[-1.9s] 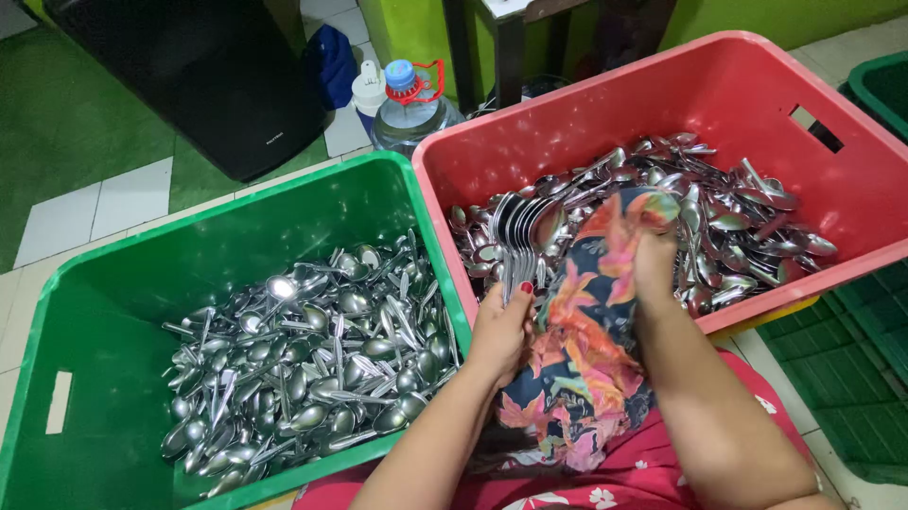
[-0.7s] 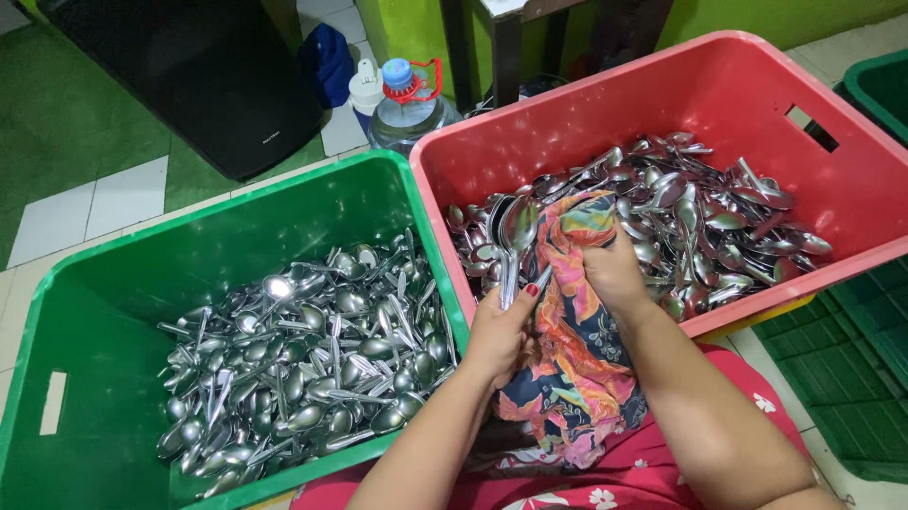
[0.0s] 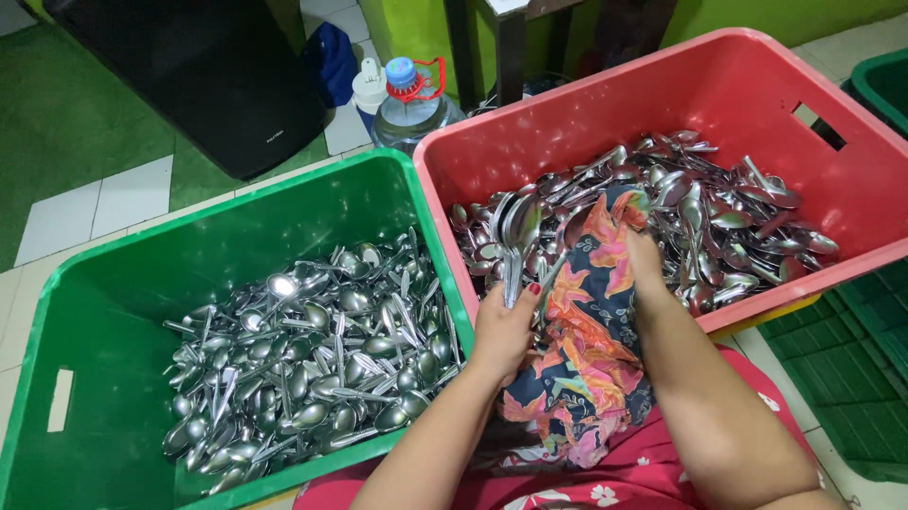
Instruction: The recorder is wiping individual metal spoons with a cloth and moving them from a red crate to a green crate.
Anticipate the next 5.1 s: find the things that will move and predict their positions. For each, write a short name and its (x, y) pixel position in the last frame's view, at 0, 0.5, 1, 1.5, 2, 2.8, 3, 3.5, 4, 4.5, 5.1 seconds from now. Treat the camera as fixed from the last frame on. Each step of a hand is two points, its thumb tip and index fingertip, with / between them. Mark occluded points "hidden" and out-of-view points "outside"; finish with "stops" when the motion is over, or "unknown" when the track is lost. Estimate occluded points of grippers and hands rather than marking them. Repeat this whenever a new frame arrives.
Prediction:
floral cloth: (585, 340) (571, 347) (564, 357) (574, 344) (563, 355) (562, 356) (578, 335) stops
bunch of metal spoons: (514, 241) (508, 238) (498, 237) (499, 239) (493, 239) (508, 231) (516, 240) stops
metal spoon: (565, 249) (553, 247) (553, 221) (608, 196) (586, 185) hidden hidden hidden hidden hidden hidden
metal spoon: hidden hidden hidden hidden hidden hidden hidden (552, 273) (560, 265) (546, 270) (566, 251)
left hand: (532, 279)/(524, 301) (530, 281)/(522, 301) (518, 278)/(516, 294) (521, 275)/(513, 297) (517, 262)/(514, 289) (529, 281)/(530, 285) (519, 279)/(526, 295) (541, 281)/(531, 298) (537, 281)/(530, 301) (528, 282)/(522, 304) (537, 282)/(531, 304)
right hand: (618, 227)/(617, 235) (566, 254)/(563, 239) (538, 284)/(529, 260) (591, 244)/(584, 230) (539, 272)/(534, 255) (523, 288)/(523, 231) (604, 243)/(605, 225) (559, 238)/(564, 220) (602, 231)/(592, 218) (557, 246)/(569, 218) (613, 225)/(612, 205)

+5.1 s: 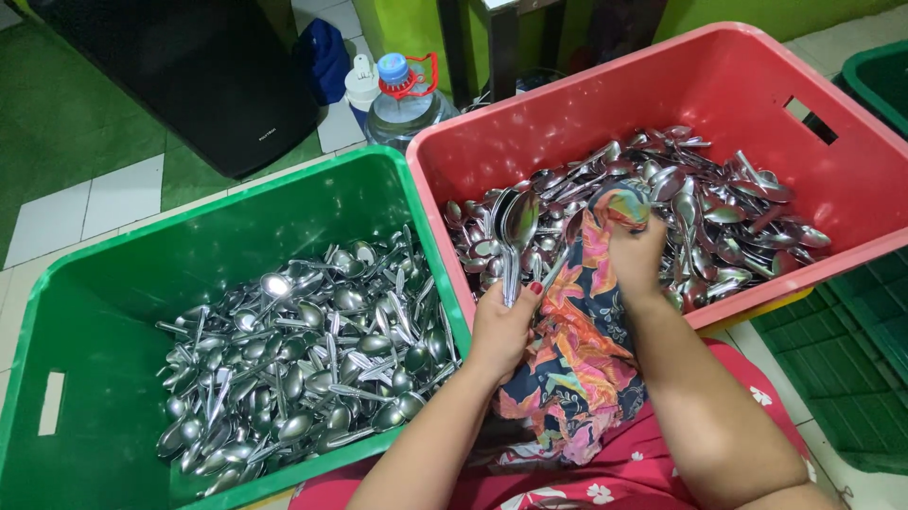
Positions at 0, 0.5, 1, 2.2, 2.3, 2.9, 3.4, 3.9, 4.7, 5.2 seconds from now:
floral cloth: (576, 340) (568, 346) (563, 354) (566, 351) (566, 355) (563, 353) (577, 329) (570, 340) (577, 346) (575, 349)
bunch of metal spoons: (512, 237) (505, 232) (499, 234) (495, 238) (502, 237) (509, 228) (523, 233) (513, 229) (531, 231) (532, 229)
metal spoon: (563, 249) (553, 239) (560, 217) (597, 154) (573, 154) hidden hidden hidden hidden hidden
left hand: (534, 281)/(528, 303) (528, 284)/(523, 305) (517, 277)/(516, 298) (524, 267)/(513, 294) (506, 266)/(518, 295) (521, 281)/(534, 291) (527, 279)/(534, 291) (531, 272)/(534, 289) (537, 286)/(544, 308) (538, 285)/(539, 306)
right hand: (611, 223)/(609, 204) (568, 251)/(563, 235) (549, 275)/(538, 258) (545, 259)/(539, 252) (549, 267)/(541, 244) (525, 280)/(539, 221) (589, 239)/(578, 244) (569, 237)/(553, 211) (584, 259)/(571, 234) (572, 261)/(567, 248)

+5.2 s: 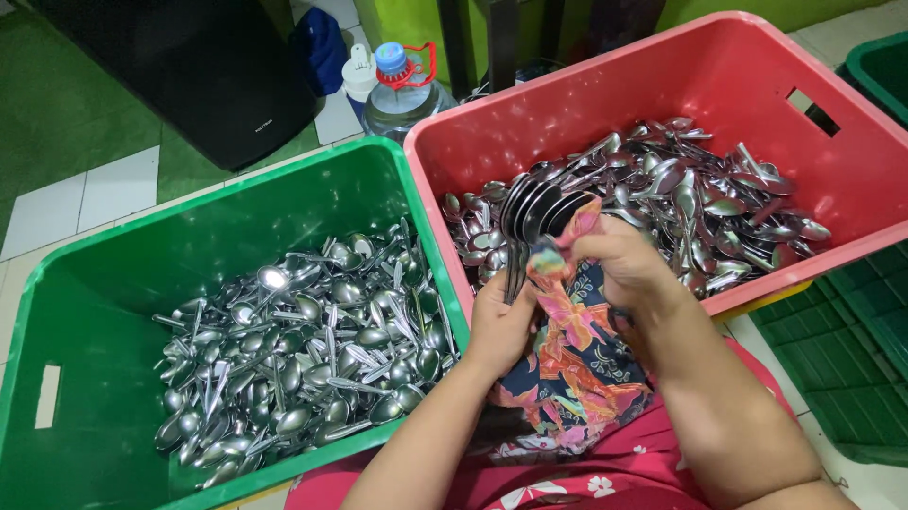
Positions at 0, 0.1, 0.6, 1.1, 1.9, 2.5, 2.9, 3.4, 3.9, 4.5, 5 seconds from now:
floral cloth: (573, 343) (577, 343) (576, 338) (582, 337) (579, 329) (578, 325) (566, 348) (578, 334) (575, 334) (571, 356) (566, 360)
bunch of metal spoons: (529, 222) (527, 226) (524, 227) (527, 234) (518, 228) (519, 232) (503, 227) (516, 229) (509, 229) (495, 228) (510, 217)
metal spoon: hidden hidden hidden (556, 258) (550, 264) (548, 255) (569, 208) (634, 176) (632, 178) (571, 168) hidden
left hand: (536, 279)/(537, 299) (535, 277)/(538, 297) (541, 277)/(537, 294) (547, 282)/(541, 293) (539, 277)/(536, 298) (538, 282)/(536, 293) (523, 276)/(527, 293) (540, 280)/(530, 297) (544, 281)/(527, 299) (543, 287)/(519, 291) (521, 275)/(530, 286)
right hand: (570, 254)/(565, 241) (582, 266)/(579, 247) (563, 237)/(577, 220) (573, 228)/(578, 203) (578, 214)/(589, 195) (607, 214)/(596, 215) (539, 258)/(536, 257) (588, 212)/(589, 211) (589, 219)/(589, 212) (544, 267)/(539, 258) (506, 291)/(511, 248)

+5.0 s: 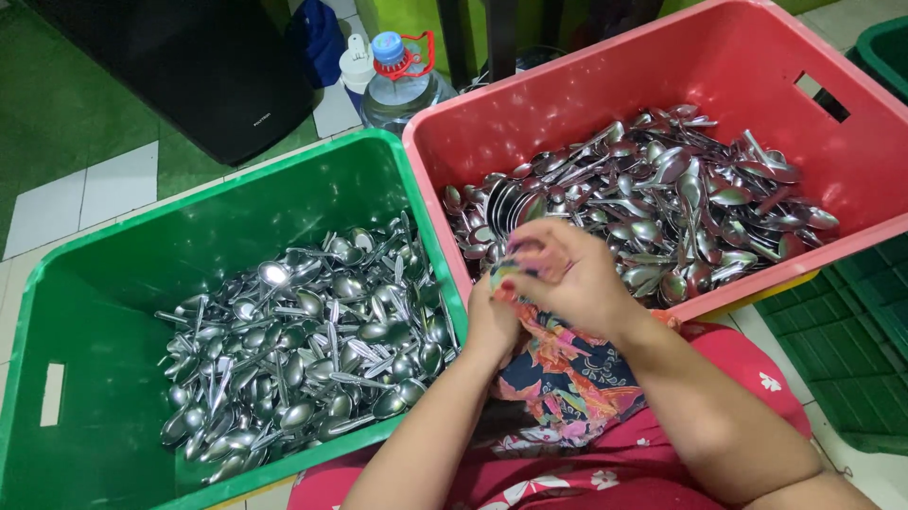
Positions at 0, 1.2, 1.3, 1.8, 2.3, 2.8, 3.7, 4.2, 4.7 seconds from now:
floral cloth: (565, 357) (581, 325) (580, 325) (579, 327) (581, 322) (571, 343) (571, 335) (568, 346) (566, 359)
bunch of metal spoons: (508, 213) (528, 229) (525, 228) (519, 224) (516, 224) (499, 226) (493, 225) (495, 228) (509, 216)
metal spoon: hidden (565, 262) (562, 260) (555, 264) (569, 237) (580, 201) (613, 177) (605, 149) (463, 278)
left hand: (520, 271)/(529, 282) (546, 274)/(542, 294) (544, 277)/(539, 298) (539, 274)/(537, 292) (538, 277)/(534, 295) (526, 272)/(522, 291) (533, 272)/(524, 289) (525, 272)/(523, 287) (510, 297)/(534, 285)
right hand: (504, 288)/(509, 245) (621, 190)/(609, 220) (617, 193)/(602, 211) (588, 208)/(593, 189) (622, 204)/(608, 208) (568, 230)/(561, 223) (577, 226)/(566, 216) (567, 259)/(552, 247) (519, 291)/(514, 245)

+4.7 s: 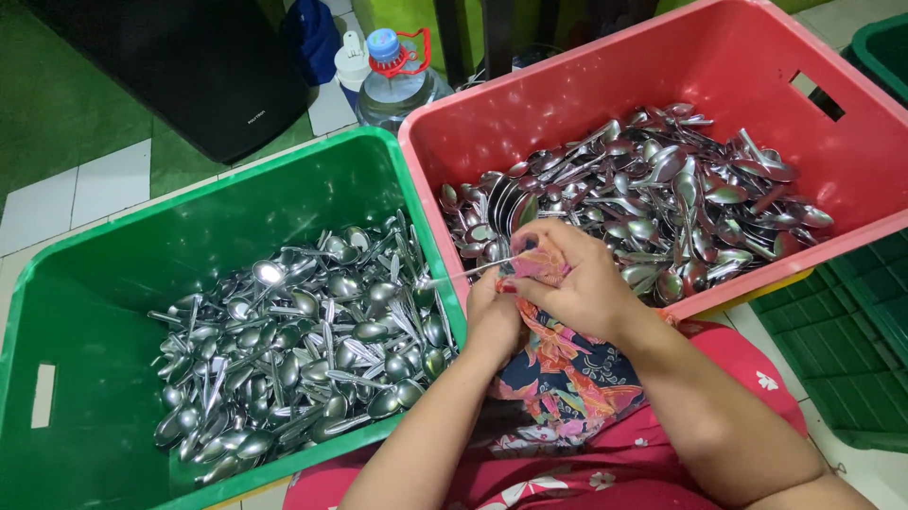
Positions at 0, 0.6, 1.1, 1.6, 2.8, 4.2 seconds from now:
floral cloth: (565, 357) (574, 331) (579, 324) (573, 328) (564, 337) (564, 344)
bunch of metal spoons: (508, 213) (520, 224) (530, 227) (507, 223) (491, 225) (481, 226)
metal spoon: hidden hidden (561, 263) (539, 260) (567, 197) (585, 151)
left hand: (508, 294)/(533, 282) (544, 279)/(542, 287) (542, 275)/(541, 291) (530, 273)/(530, 289) (516, 275)/(518, 284) (526, 264)/(508, 273)
right hand: (517, 289)/(513, 242) (551, 239)/(560, 210) (610, 197)/(593, 211) (559, 230)/(565, 195) (547, 233)/(544, 225) (545, 257)/(529, 244)

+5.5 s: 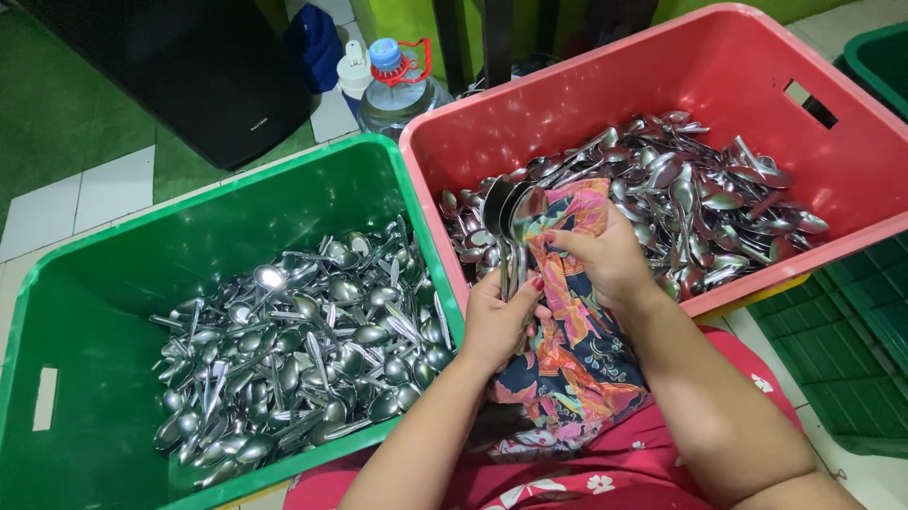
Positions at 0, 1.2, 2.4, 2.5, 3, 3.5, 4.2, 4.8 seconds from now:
floral cloth: (572, 326) (574, 327) (564, 338) (572, 333) (571, 332) (564, 347) (569, 331) (569, 331)
bunch of metal spoons: (509, 227) (515, 232) (495, 228) (496, 230) (491, 229) (479, 231) (493, 229) (512, 229)
metal spoon: hidden (546, 264) (576, 192) (602, 179) (608, 173) (574, 164) hidden hidden
left hand: (537, 279)/(534, 282) (535, 280)/(534, 295) (517, 272)/(519, 289) (522, 274)/(520, 284) (530, 276)/(517, 287) (527, 276)/(514, 282) (513, 271)/(518, 278) (536, 282)/(535, 281)
right hand: (540, 240)/(556, 212) (572, 212)/(587, 197) (545, 229)/(548, 221) (579, 211)/(579, 208) (571, 226)/(571, 212) (544, 269)/(529, 253) (556, 227)/(570, 199) (554, 238)/(561, 213)

